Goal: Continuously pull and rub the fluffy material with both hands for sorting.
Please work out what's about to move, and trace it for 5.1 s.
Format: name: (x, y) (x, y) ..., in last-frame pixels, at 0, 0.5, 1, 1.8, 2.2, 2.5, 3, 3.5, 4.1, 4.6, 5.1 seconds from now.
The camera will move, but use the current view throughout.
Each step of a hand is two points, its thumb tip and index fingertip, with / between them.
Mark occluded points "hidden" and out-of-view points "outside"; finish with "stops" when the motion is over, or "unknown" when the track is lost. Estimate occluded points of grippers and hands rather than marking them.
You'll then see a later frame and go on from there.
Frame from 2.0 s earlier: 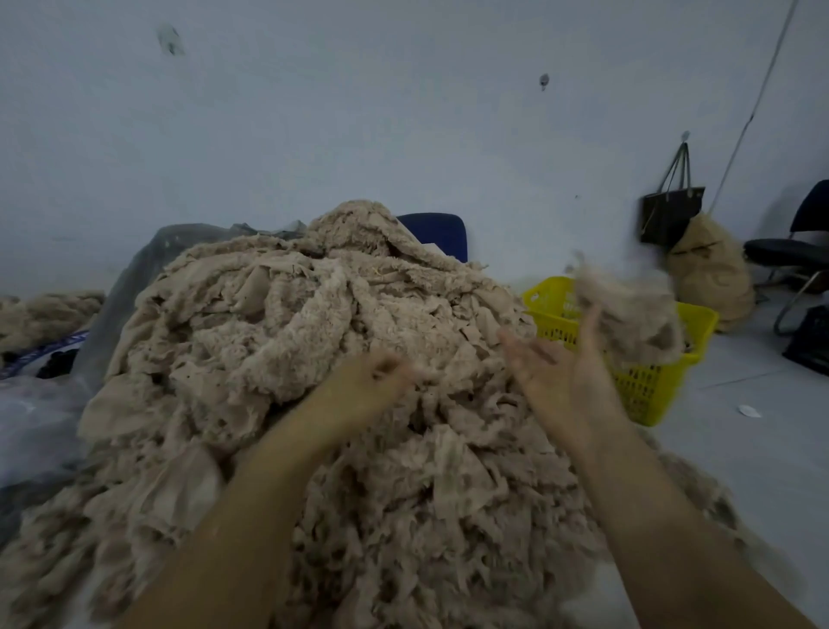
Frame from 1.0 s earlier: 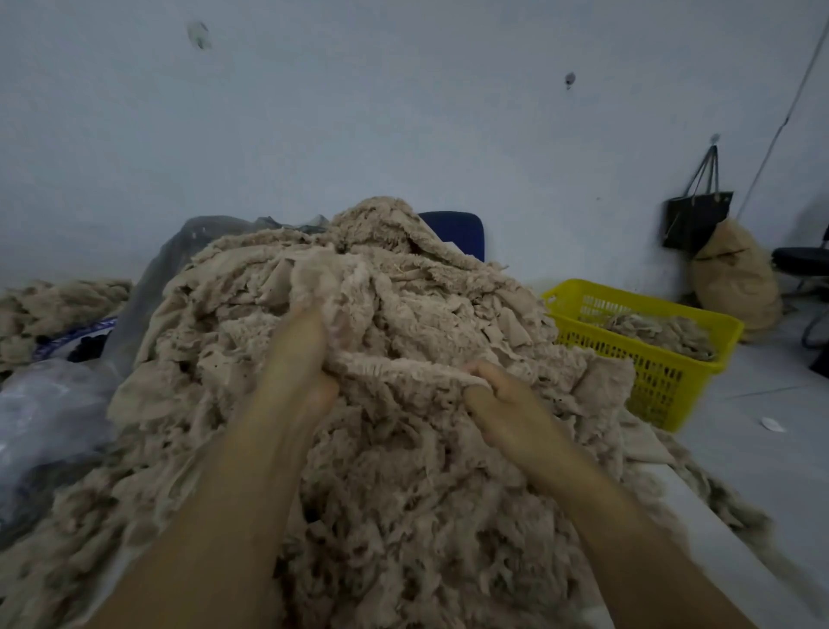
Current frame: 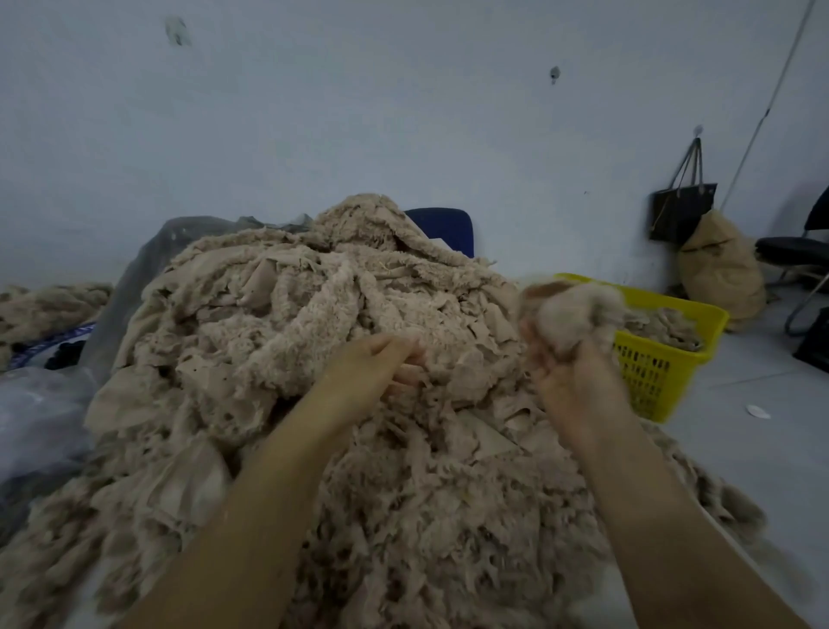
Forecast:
beige fluffy fabric piece: hidden (420, 391) (371, 356) (374, 364) (368, 354) (384, 377) (428, 396) (347, 352) (355, 369) (390, 401) (343, 367)
left hand: (416, 331)/(431, 353) (409, 341)/(412, 365) (209, 451)/(271, 440) (335, 338)/(368, 329) (309, 279)/(321, 265) (358, 309)/(389, 319) (444, 370)/(430, 350) (319, 285)/(354, 298) (308, 287)/(340, 304) (407, 350)/(412, 370) (338, 307)/(347, 324)
right hand: (552, 315)/(543, 309) (453, 375)/(461, 394) (488, 353)/(505, 377) (495, 364)/(483, 381) (512, 382)/(497, 386) (500, 385)/(476, 365) (504, 357)/(514, 344) (457, 391)/(445, 383) (495, 340)/(490, 335) (490, 368)/(488, 340) (435, 342)/(435, 331)

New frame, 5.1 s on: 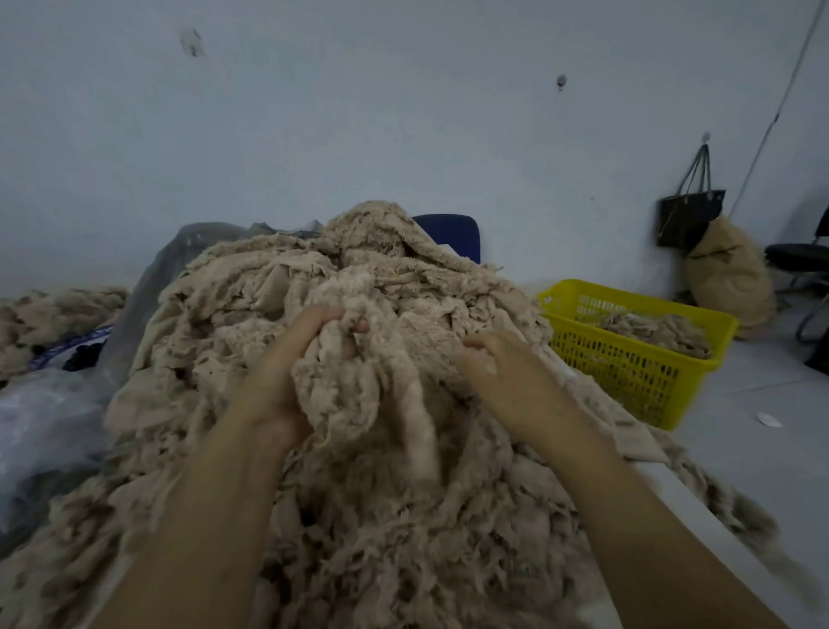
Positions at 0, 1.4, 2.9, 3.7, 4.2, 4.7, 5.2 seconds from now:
beige fluffy fabric piece: (356, 370) (375, 335) (417, 377) (383, 382) (436, 399) (462, 403) (454, 399)
left hand: (352, 311)/(361, 328) (300, 303)/(345, 290) (388, 301)/(410, 312) (341, 293)/(371, 310) (427, 338)/(447, 343) (458, 342)/(474, 359) (466, 326)/(471, 344)
right hand: (446, 346)/(445, 335) (416, 361)/(420, 379) (511, 309)/(485, 338) (472, 356)/(445, 368) (467, 311)/(448, 344) (535, 290)/(467, 320) (519, 279)/(498, 314)

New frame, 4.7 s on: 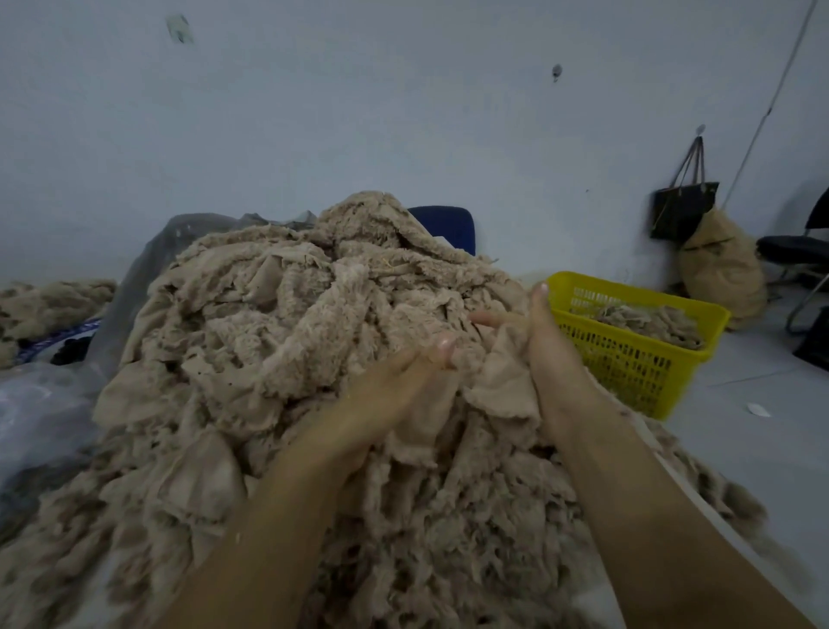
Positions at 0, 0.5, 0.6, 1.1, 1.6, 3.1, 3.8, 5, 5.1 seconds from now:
beige fluffy fabric piece: (460, 396) (451, 391) (465, 407) (572, 333) hidden hidden hidden hidden hidden
beige fluffy fabric piece: hidden hidden hidden hidden (470, 364) (441, 363) (413, 361) (390, 358) (389, 358)
left hand: (456, 333)/(471, 351) (464, 317)/(469, 335) (507, 314)/(498, 325) (427, 272)/(448, 294) (461, 327)/(478, 326) (428, 305)/(457, 327) (344, 292)/(367, 291) (333, 293)/(340, 305) (329, 295)/(340, 307)
right hand: (533, 281)/(465, 311) (517, 270)/(496, 305) (499, 252)/(471, 295) (610, 289)/(583, 285) (474, 375)/(465, 339) (469, 367)/(460, 315) (502, 342)/(487, 352) (492, 373)/(520, 403) (490, 380)/(522, 407)

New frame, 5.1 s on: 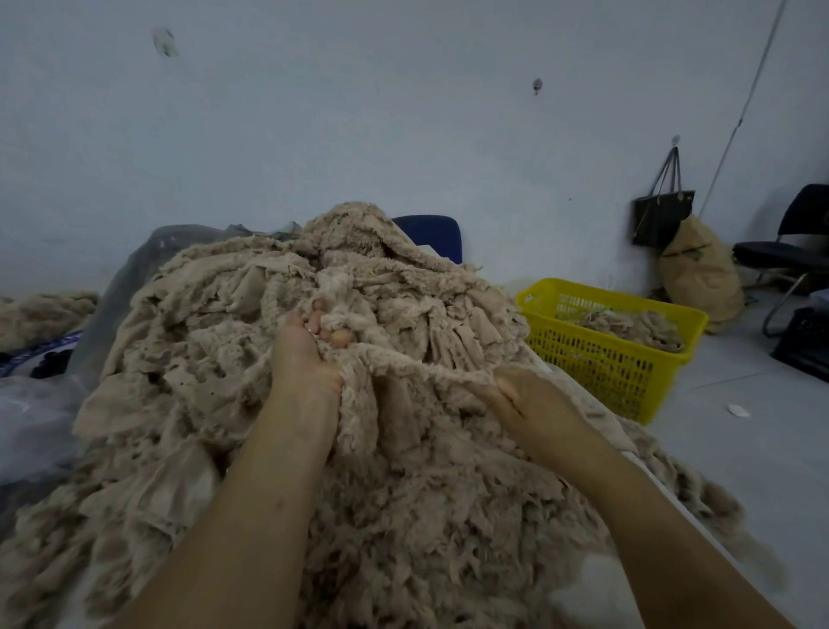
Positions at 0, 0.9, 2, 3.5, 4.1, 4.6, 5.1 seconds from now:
beige fluffy fabric piece: (369, 366) (377, 367) (521, 375) hidden hidden hidden hidden
beige fluffy fabric piece: hidden hidden hidden (514, 387) (407, 366) (440, 383) (411, 356)
left hand: (311, 305)/(320, 317) (308, 305)/(333, 296) (502, 331)/(517, 345) (332, 297)/(342, 311) (296, 282)/(321, 286) (433, 364)/(422, 403) (405, 306)/(427, 321)
right hand: (466, 386)/(498, 411) (412, 392)/(436, 441) (529, 342)/(503, 349) (552, 344)/(539, 367) (505, 387)/(506, 393) (541, 324)/(533, 309) (419, 366)/(428, 375)

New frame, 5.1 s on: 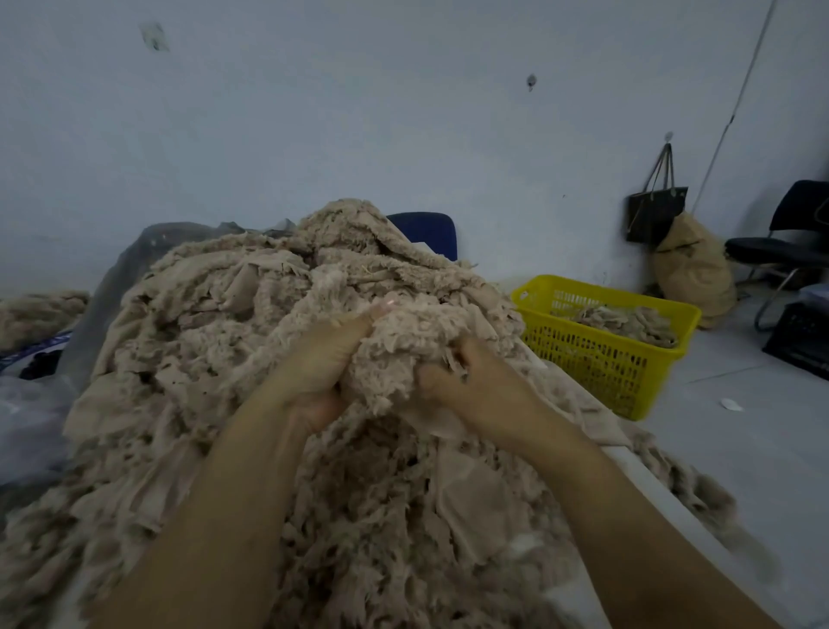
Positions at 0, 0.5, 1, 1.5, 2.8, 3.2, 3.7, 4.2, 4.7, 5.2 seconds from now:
beige fluffy fabric piece: (404, 350) (427, 384) (426, 346) (362, 339) hidden (400, 388) (424, 391) (395, 368) (491, 346) hidden
left hand: (398, 300)/(420, 316) (431, 340)/(427, 359) (405, 299)/(437, 310) (357, 326)/(342, 311) unknown
right hand: (413, 361)/(422, 370) (482, 317)/(472, 313) (535, 307)/(508, 329) (452, 388)/(470, 423) (476, 375)/(478, 400) (466, 326)/(444, 339) (469, 332)/(439, 337) (456, 357)/(461, 406) (488, 338)/(471, 333) (483, 401)/(500, 421)

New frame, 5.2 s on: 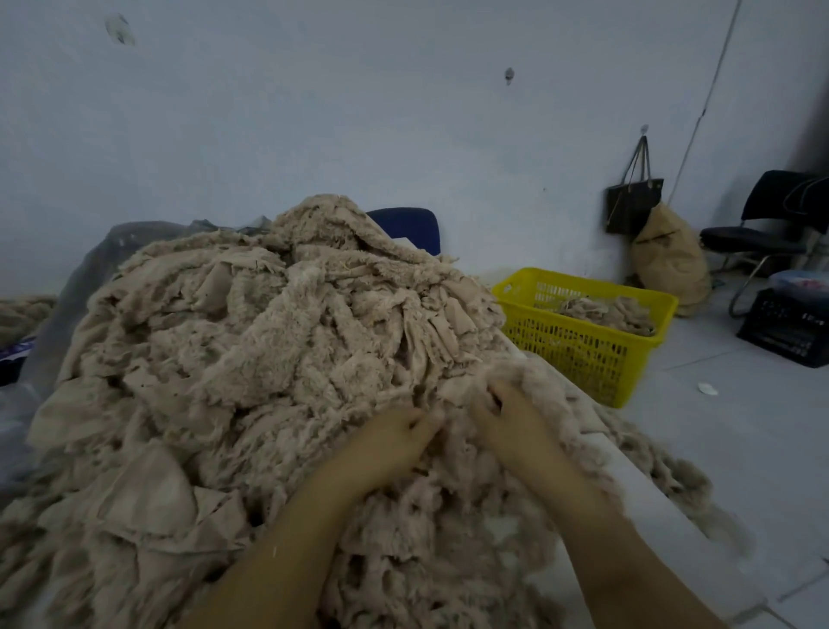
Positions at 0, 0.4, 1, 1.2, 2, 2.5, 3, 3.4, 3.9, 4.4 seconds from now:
beige fluffy fabric piece: (460, 409) (404, 381) (381, 388) (371, 369) (316, 338) (356, 346) (328, 350) (320, 372) (350, 354) (610, 288)
left hand: (450, 409)/(451, 441) (400, 340)/(424, 346) (388, 310)/(367, 364) (338, 305)/(370, 322) (272, 273)/(313, 276) (314, 313)/(332, 296) (289, 300)/(332, 299) (267, 322)/(283, 319) (337, 284)/(364, 297) (434, 383)/(443, 403)
right hand: (463, 395)/(479, 414) (420, 394)/(409, 366) (423, 365)/(420, 366) (468, 366)/(466, 376) (413, 380)/(410, 416) (382, 363)/(385, 408) (378, 389)/(382, 385) (375, 399)/(387, 445) (381, 339)/(373, 355) (492, 354)/(503, 360)

